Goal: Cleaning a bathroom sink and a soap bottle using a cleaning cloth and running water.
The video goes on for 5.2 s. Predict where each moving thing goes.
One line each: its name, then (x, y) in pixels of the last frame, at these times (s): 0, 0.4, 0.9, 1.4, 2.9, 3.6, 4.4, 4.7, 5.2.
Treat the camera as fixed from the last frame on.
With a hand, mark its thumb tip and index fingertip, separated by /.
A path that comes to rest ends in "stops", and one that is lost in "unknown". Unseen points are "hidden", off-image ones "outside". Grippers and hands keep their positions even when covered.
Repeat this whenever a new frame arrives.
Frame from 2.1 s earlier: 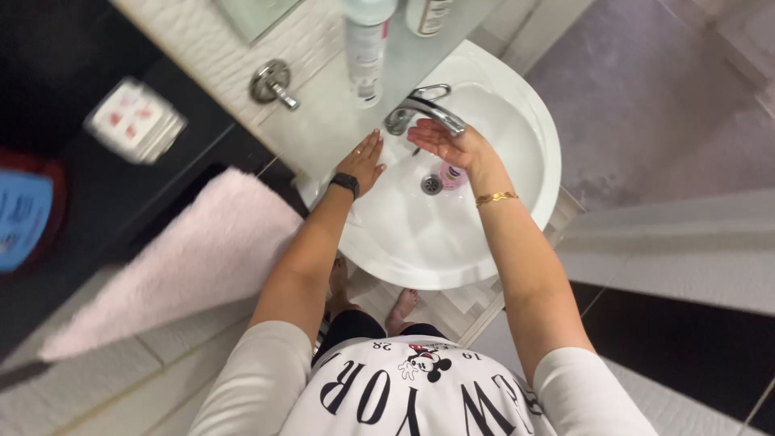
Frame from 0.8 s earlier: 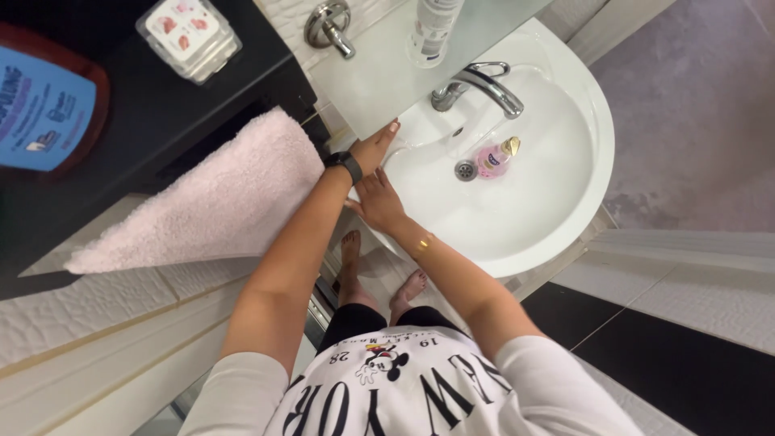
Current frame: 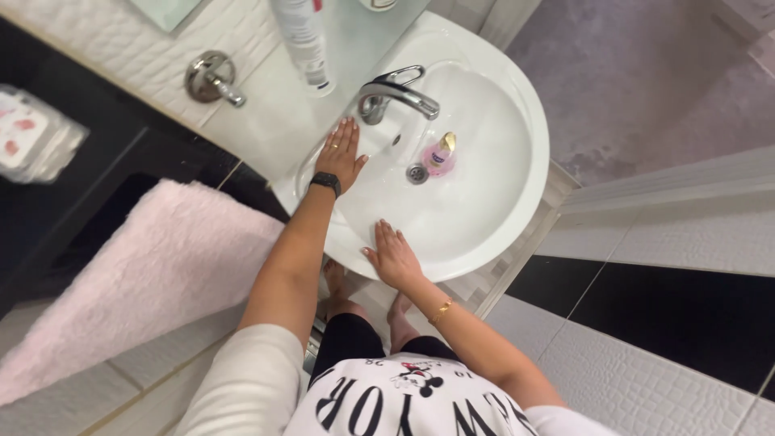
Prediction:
left hand: (365, 157)/(355, 124) (384, 188)/(393, 162) (409, 246)/(410, 217) (420, 111)/(429, 109) (362, 165)/(353, 140) (355, 172)/(346, 135) (350, 193)/(341, 161) (350, 212)/(343, 185) (366, 242)/(348, 211)
right hand: (363, 249)/(379, 222) (407, 240)/(417, 221) (464, 210)/(463, 198) (433, 118)/(426, 125) (425, 97)/(401, 113) (407, 110)/(386, 120) (408, 109)/(389, 120) (411, 115)/(393, 123) (436, 185)/(423, 189)

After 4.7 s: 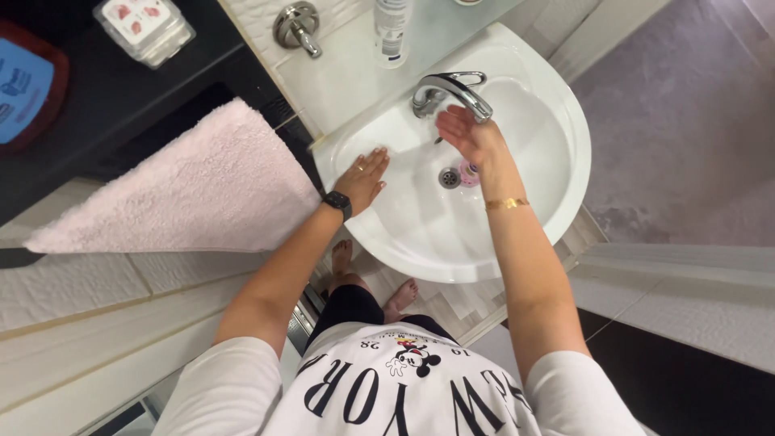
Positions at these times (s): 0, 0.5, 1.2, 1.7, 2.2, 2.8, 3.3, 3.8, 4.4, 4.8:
pink soap bottle with gold pump: (469, 173) (469, 173) (469, 173) (469, 173) (469, 173) (469, 173) (469, 173) (469, 173) (469, 173) (455, 164)
left hand: (383, 184)/(384, 157) (390, 216)/(383, 182) (440, 201)/(423, 172) (410, 164)/(396, 133) (433, 157)/(410, 128) (440, 155)/(410, 118) (469, 189)/(443, 184) (539, 185)/(512, 188) (531, 188)/(504, 190) (471, 144)/(463, 147)
right hand: (467, 107)/(448, 111) (471, 181)/(457, 183) (490, 230)/(538, 226) (557, 173)/(588, 147) (563, 114)/(572, 74) (528, 80)/(508, 45) (520, 82)/(494, 52) (486, 98)/(462, 77) (517, 100)/(493, 80) (493, 148)/(481, 154)

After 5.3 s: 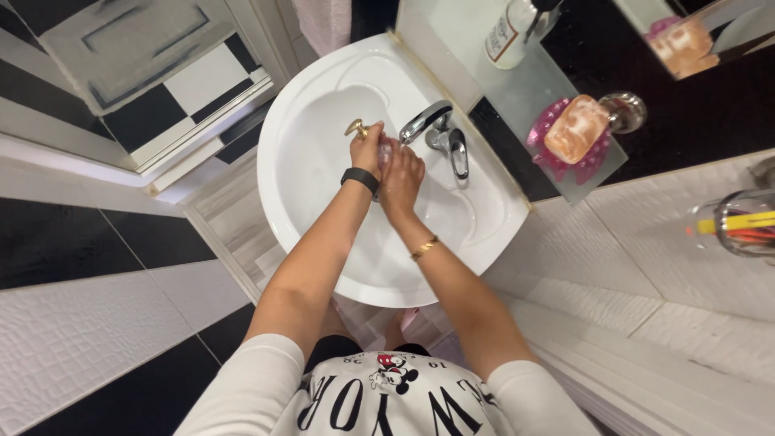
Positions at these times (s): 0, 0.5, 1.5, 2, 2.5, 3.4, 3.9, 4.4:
pink soap bottle with gold pump: (381, 148) (360, 146) (370, 162) (399, 177) (336, 201) (373, 199) (388, 200) (387, 197)
left hand: (381, 122)/(380, 130) (349, 121)/(347, 128) (334, 115)/(334, 129) (391, 134)/(396, 144) (342, 174)/(338, 177) (386, 200)/(382, 188) (395, 192)/(392, 175) (408, 153)/(412, 143)
right hand: (386, 147)/(391, 143) (375, 134)/(376, 133) (371, 143)/(357, 149) (391, 196)/(412, 170) (339, 128)/(340, 140) (413, 88)/(403, 106) (463, 103)/(458, 109) (418, 126)/(405, 130)

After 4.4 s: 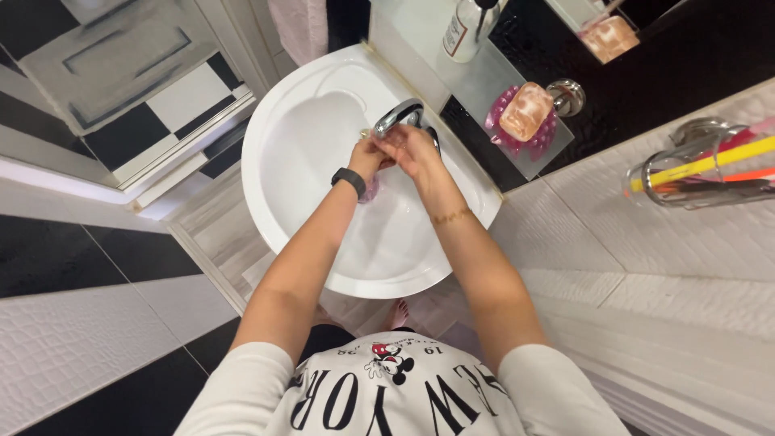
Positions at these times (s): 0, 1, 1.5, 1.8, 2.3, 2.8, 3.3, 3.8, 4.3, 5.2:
pink soap bottle with gold pump: (369, 179) (351, 181) (345, 177) stops
left hand: (388, 149)/(392, 140) (376, 179)/(377, 180) (371, 167)/(371, 166) (350, 141)/(364, 143) (383, 124)/(368, 121) (384, 133)/(372, 119) (343, 146)/(339, 138) (367, 140)/(374, 147) (344, 136)/(356, 136) (395, 141)/(405, 141)
right hand: (396, 121)/(385, 125) (379, 122)/(378, 134) (364, 116)/(361, 133) (369, 143)/(364, 152) (382, 174)/(377, 180) (392, 173)/(386, 179) (375, 119)/(374, 123) (345, 102)/(351, 122) (407, 96)/(397, 101) (428, 136)/(421, 144)

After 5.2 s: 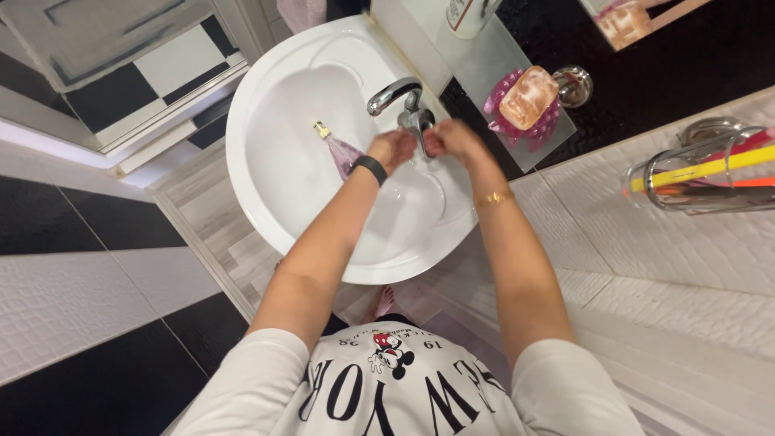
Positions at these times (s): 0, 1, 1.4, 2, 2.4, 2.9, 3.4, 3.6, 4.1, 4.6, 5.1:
left hand: (400, 129)/(410, 129) (350, 111)/(365, 109) (374, 96)/(396, 98) (375, 77)/(399, 82) (374, 76)/(398, 81) (375, 72)/(403, 79) (373, 72)/(400, 79) (367, 76)/(393, 81) (314, 172)/(329, 179) (330, 178)/(339, 181) (331, 191)/(331, 192)
right hand: (434, 126)/(427, 134) (389, 118)/(377, 111) (425, 129)/(423, 117) (437, 160)/(428, 151) (439, 161)/(429, 152) (440, 164)/(430, 155) (441, 167)/(432, 159) (429, 174)/(433, 164) (385, 161)/(405, 129) (414, 194)/(437, 164) (402, 216)/(444, 204)

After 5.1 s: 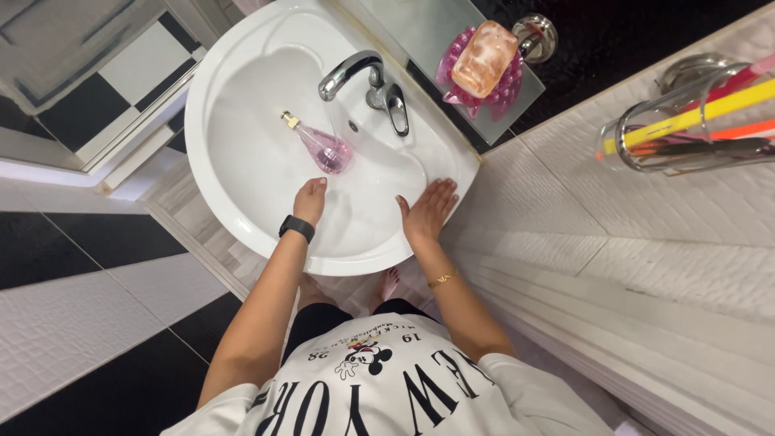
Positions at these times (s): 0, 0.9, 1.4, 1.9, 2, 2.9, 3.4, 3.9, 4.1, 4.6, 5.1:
left hand: (324, 180)/(325, 181) (318, 188)/(319, 185) (323, 174)/(322, 172) (312, 183)/(316, 181) (306, 184)/(311, 182) (323, 177)/(325, 173) (318, 166)/(321, 162) (328, 172)/(329, 167) (323, 180)/(323, 178) (317, 178)/(321, 174) (310, 177)/(314, 174)
right hand: (398, 196)/(440, 179) (399, 170)/(408, 138) (392, 174)/(399, 142) (372, 167)/(363, 156) (400, 135)/(399, 115) (361, 155)/(361, 145) (313, 90)/(322, 108) (388, 168)/(381, 163) (407, 125)/(399, 106) (406, 147)/(407, 110) (400, 184)/(406, 164)

